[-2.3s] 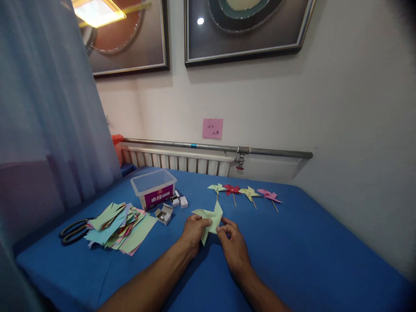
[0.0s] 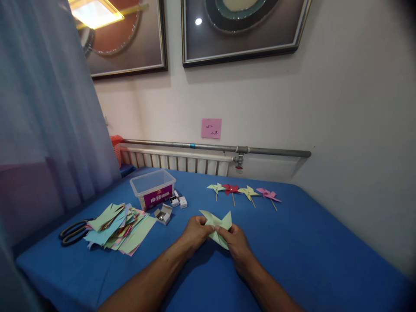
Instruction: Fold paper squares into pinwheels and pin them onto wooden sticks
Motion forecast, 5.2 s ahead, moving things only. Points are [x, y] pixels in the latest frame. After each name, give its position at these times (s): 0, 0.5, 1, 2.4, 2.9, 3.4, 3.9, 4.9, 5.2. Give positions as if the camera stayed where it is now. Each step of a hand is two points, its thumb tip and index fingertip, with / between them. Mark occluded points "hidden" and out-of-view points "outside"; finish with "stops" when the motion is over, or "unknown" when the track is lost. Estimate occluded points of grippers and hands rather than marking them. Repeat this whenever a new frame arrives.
light green paper pinwheel: [216, 227] [222, 223] [226, 223] [223, 226] stops
small open pin box: [163, 215] [163, 215] [169, 217] [178, 212] [180, 212] [178, 211] [174, 210] stops
left hand: [219, 227]/[214, 229] [206, 215]/[204, 220] [161, 211]/[161, 208] [174, 212]/[177, 212] [177, 211]/[176, 214] [177, 210]/[178, 212] [185, 219]/[186, 222] [191, 230]/[194, 233] [193, 228]/[194, 231]
right hand: [214, 224]/[213, 222] [221, 220]/[220, 221] [225, 220]/[226, 221] [224, 223]/[222, 223] stops

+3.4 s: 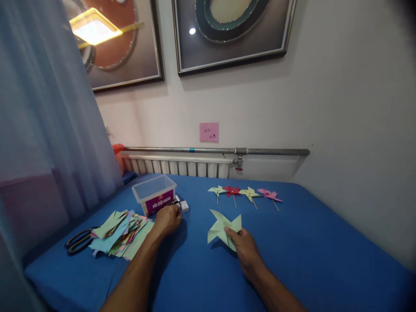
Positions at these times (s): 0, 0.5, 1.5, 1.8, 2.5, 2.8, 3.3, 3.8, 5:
light green paper pinwheel: [224, 228] [224, 228] [225, 228] [224, 229] [225, 227] [224, 227] [221, 228] [220, 228] [216, 231]
left hand: [179, 214]/[179, 217] [186, 223]/[188, 226] [192, 234]/[196, 237] [195, 232]/[196, 235] [201, 222]/[202, 226] [215, 229]/[217, 232] [212, 228]/[215, 233] [212, 228]/[215, 231] [219, 230]/[212, 230]
right hand: [223, 225]/[223, 226] [223, 226]/[222, 225] [223, 226]/[223, 226] [223, 225]/[223, 226] [224, 224]/[224, 226] [221, 224]/[220, 222] [217, 225]/[216, 222] stops

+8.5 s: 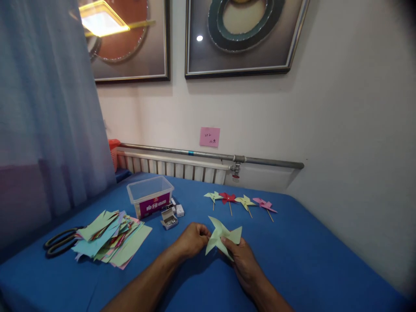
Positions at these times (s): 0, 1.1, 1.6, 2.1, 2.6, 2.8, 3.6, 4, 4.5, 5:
light green paper pinwheel: [222, 237] [221, 240] [221, 238] [221, 239] [221, 238] [226, 236] [227, 236] [228, 233] [226, 222] [218, 210]
thin wooden stick: hidden hidden hidden hidden hidden [212, 238] [212, 237] [212, 238] [210, 234] [208, 226]
small metal pin: [221, 237] hidden hidden hidden hidden hidden hidden hidden [225, 222] [218, 211]
left hand: [209, 240]/[211, 242] [210, 238]/[211, 241] [210, 239]/[211, 242] [210, 241]/[211, 243] [211, 240]/[211, 242] [210, 238]/[209, 241] [209, 237]/[208, 241] [207, 239]/[208, 243] [207, 234]/[206, 238] [209, 227]/[204, 231]
right hand: [219, 235]/[219, 233] [219, 236]/[218, 234] [219, 236]/[217, 235] [218, 238]/[217, 236] [220, 237]/[219, 234] [224, 234]/[224, 232] [225, 232]/[224, 229] [227, 230]/[227, 228] [233, 224]/[231, 227] [223, 229]/[222, 235]

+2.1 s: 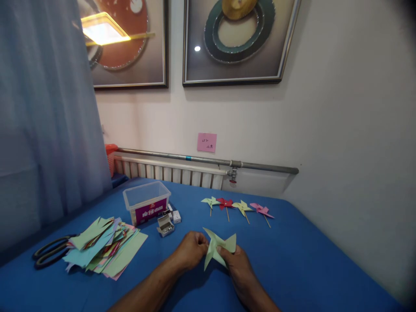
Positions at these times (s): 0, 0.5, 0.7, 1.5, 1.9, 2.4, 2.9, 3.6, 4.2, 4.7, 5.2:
light green paper pinwheel: [218, 246] [218, 245] [223, 243] [224, 242] [225, 240] [223, 228] [215, 216] [216, 216] [208, 215] [207, 215] [259, 206]
thin wooden stick: hidden hidden [209, 245] [210, 245] [209, 245] [207, 241] [205, 233] [213, 240] [212, 241] [214, 242] [267, 224]
small metal pin: hidden hidden hidden hidden hidden [221, 228] [215, 217] [215, 216] [207, 215] [206, 215] [259, 206]
left hand: [206, 248]/[208, 250] [207, 247]/[207, 249] [206, 245]/[205, 248] [205, 244]/[205, 249] [204, 246]/[204, 251] [203, 241]/[203, 245] [205, 234]/[200, 237] [213, 242]/[209, 242] [211, 244]/[208, 243] [215, 243]/[210, 245] [222, 257]/[216, 258]
right hand: [214, 245]/[214, 243] [216, 244]/[215, 241] [220, 241]/[220, 238] [221, 239]/[221, 236] [223, 237]/[223, 235] [229, 230]/[228, 234] [219, 236]/[218, 242] [211, 245]/[209, 252] [210, 246]/[209, 251] [214, 247]/[214, 253] [268, 226]/[265, 230]

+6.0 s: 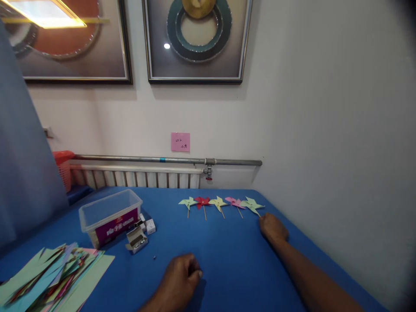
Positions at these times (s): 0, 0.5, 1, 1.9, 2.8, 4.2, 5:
light green slit paper square: [29, 270] [29, 270] [29, 270] [29, 270] [29, 270] [44, 261] [44, 258]
left hand: [198, 272]/[198, 276] [198, 273]/[199, 277] [182, 252]/[184, 258] [173, 241]/[176, 246] [172, 240]/[174, 235] [33, 269]/[41, 259] [40, 268]/[39, 276]
right hand: [262, 217]/[260, 223] [263, 217]/[263, 221] [197, 241]/[203, 261] [175, 256]/[176, 255] [186, 268]/[191, 224] [161, 289]/[179, 304] [159, 293]/[177, 306]

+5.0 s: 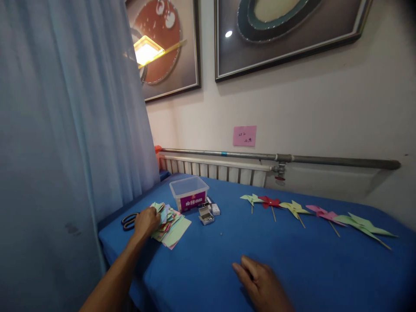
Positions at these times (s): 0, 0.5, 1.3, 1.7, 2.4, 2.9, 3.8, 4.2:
light green slit paper square: [157, 209] [153, 202] [262, 222] [266, 231] [263, 241] stops
left hand: [157, 213]/[156, 217] [146, 202]/[148, 202] [252, 220]/[255, 228] [265, 244]/[270, 248] [255, 230]/[248, 230] [252, 232]/[252, 233] [253, 240]/[261, 244] [255, 234]/[253, 236]
right hand: [232, 261]/[249, 281] [233, 260]/[250, 280] [269, 230]/[259, 233] [269, 233]/[261, 233] [264, 232]/[255, 229] [263, 233]/[257, 233] [262, 239]/[262, 233] [263, 238]/[262, 231]

